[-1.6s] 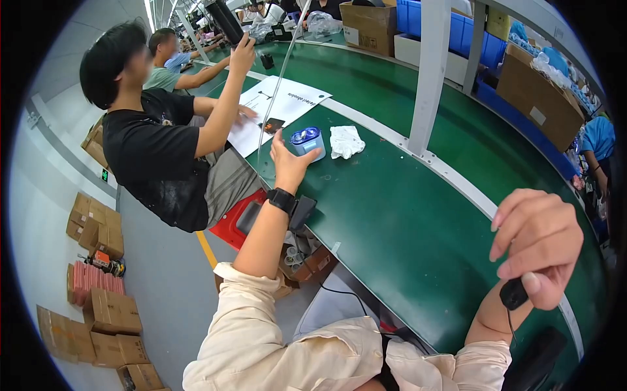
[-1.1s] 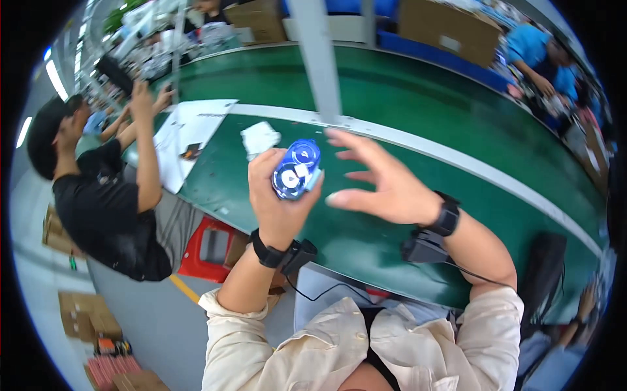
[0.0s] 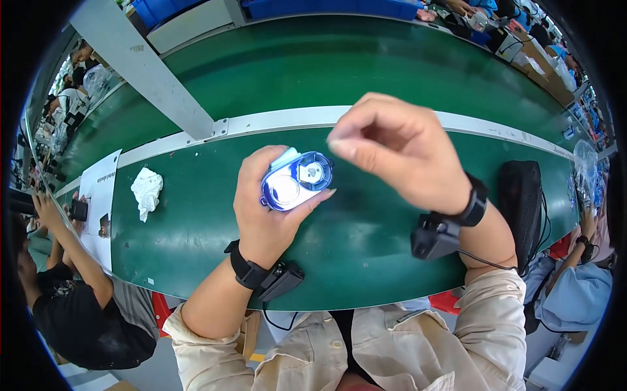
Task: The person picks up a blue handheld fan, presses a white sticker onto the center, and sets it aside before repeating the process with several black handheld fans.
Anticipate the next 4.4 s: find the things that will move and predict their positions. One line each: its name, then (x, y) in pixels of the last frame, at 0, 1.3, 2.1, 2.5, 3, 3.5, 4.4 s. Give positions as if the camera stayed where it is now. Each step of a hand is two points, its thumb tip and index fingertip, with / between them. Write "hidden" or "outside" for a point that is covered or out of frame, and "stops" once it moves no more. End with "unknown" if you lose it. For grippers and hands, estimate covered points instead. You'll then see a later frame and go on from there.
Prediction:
blue handheld fan: (296, 180) (299, 184) (316, 199) (307, 208) (308, 205) (311, 203) (304, 202)
left hand: (326, 196)/(276, 148) (322, 190)/(282, 154) (336, 214)/(296, 152) (346, 220)/(295, 165) (343, 208)/(294, 164) (339, 208)/(293, 163) (336, 211)/(284, 167)
right hand: (347, 167)/(328, 135) (320, 169)/(334, 168) (327, 160)/(289, 162) (323, 201)/(303, 179) (334, 202)/(327, 179) (330, 196)/(328, 176) (302, 170)/(268, 158)

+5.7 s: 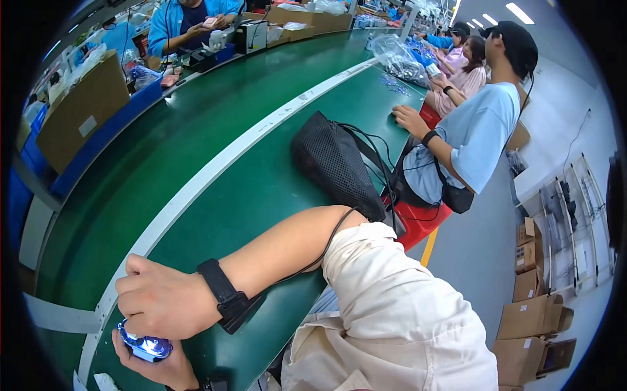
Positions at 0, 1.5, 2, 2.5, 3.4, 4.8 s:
blue handheld fan: (145, 343) (139, 346) (145, 346) (144, 348) (150, 325) (217, 113)
left hand: (156, 325)/(113, 331) (179, 323)/(126, 331) (189, 323)/(131, 324) (190, 330)/(132, 327) (196, 318)/(136, 307) unknown
right hand: (149, 331)/(152, 325) (172, 331)/(140, 323) (146, 336)/(130, 323) (144, 333)/(127, 323) (146, 317)/(134, 311) (162, 256)/(145, 248)

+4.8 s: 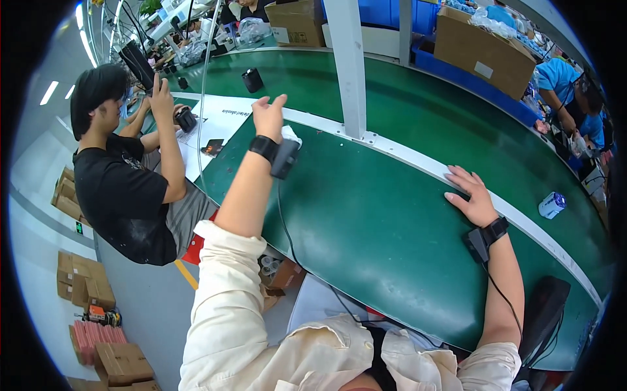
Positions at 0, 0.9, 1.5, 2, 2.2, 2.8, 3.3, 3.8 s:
left hand: (281, 95)/(268, 95) (317, 122)/(304, 114) (312, 120)/(298, 111) (311, 120)/(298, 111) (313, 120)/(298, 112) (308, 106)/(291, 104) (285, 81)/(251, 84) (263, 75)/(263, 79)

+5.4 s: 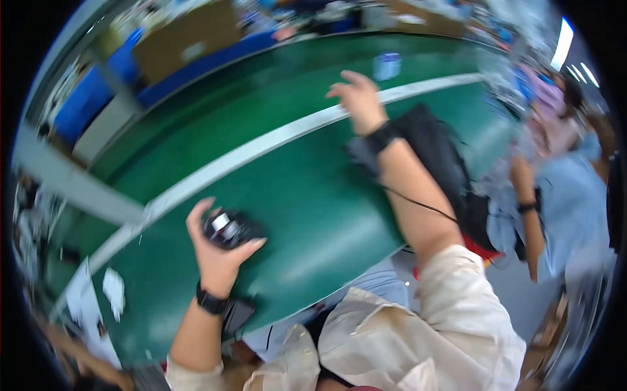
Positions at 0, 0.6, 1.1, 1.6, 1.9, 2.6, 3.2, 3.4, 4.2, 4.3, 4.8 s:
black handheld fan: (227, 230) (248, 241) (240, 236) (244, 233) (244, 236) (227, 235) (240, 228) (257, 240) (278, 248) (278, 247) (268, 251)
left hand: (261, 242)/(215, 203) (283, 255)/(238, 218) (276, 245)/(231, 214) (253, 227)/(223, 214) (268, 236)/(226, 216) (255, 232)/(207, 218) (273, 242)/(230, 215) (276, 263)/(236, 221) (297, 262)/(251, 222) (296, 260)/(249, 222) (287, 261)/(248, 229)
right hand: (334, 90)/(326, 82) (264, 227)/(248, 220) (269, 231)/(255, 223) (258, 222)/(257, 222) (256, 221)/(256, 224) (247, 225)/(240, 216) (257, 212)/(247, 207) (264, 214)/(254, 215) (267, 233)/(249, 226) (267, 233)/(250, 226) (266, 246)/(244, 233)

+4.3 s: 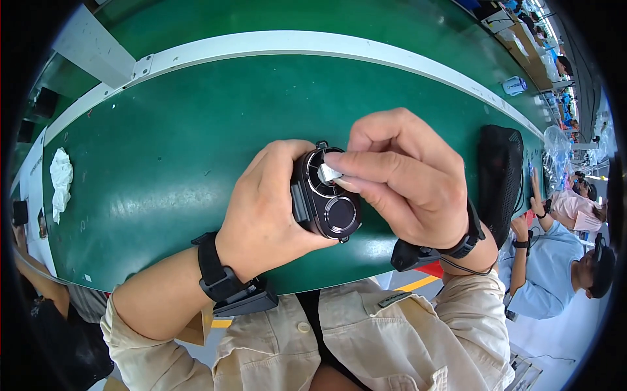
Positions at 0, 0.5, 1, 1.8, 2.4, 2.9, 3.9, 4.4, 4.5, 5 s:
black handheld fan: (326, 194) (312, 194) (306, 194) (307, 204) (307, 206) (305, 202) (320, 148) (456, 37) (452, 34) (494, 65)
left hand: (346, 223)/(314, 144) (333, 220)/(303, 153) (334, 223)/(303, 147) (332, 225)/(311, 149) (331, 231)/(315, 151) (329, 227)/(310, 141) (316, 201)/(279, 107) (273, 131)/(209, 56) (227, 98)/(155, 44) (70, 69)/(40, 105)
right hand: (349, 182)/(335, 161) (334, 197)/(322, 168) (338, 158)/(313, 121) (323, 195)/(289, 152) (323, 197)/(283, 160) (314, 188)/(282, 154) (309, 189)/(323, 70) (434, 35)/(469, 38) (433, 35)/(469, 38) (304, 94)/(290, 53)

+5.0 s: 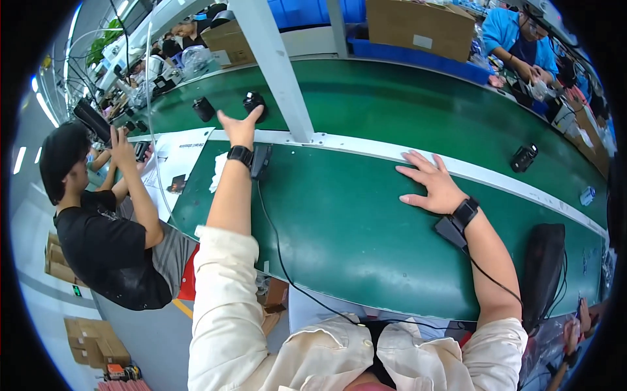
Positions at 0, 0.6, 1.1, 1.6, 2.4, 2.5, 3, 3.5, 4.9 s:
black handheld fan: (255, 105) (242, 112) (416, 204) (406, 233) (406, 230) (405, 230) (405, 222) (403, 230) (409, 245)
left hand: (255, 105)/(218, 110) (261, 110)/(242, 113) (409, 216)/(387, 162) (408, 261)/(416, 210) (414, 245)/(407, 207) (412, 242)/(405, 205) (412, 228)/(400, 202) (403, 251)/(401, 200) (405, 278)/(419, 218)
right hand: (411, 191)/(407, 162) (408, 192)/(402, 169) (385, 235)/(405, 156) (424, 260)/(427, 202) (430, 228)/(432, 227) (429, 226)/(431, 227) (425, 217)/(427, 222) (422, 215)/(418, 217) (420, 235)/(411, 209)

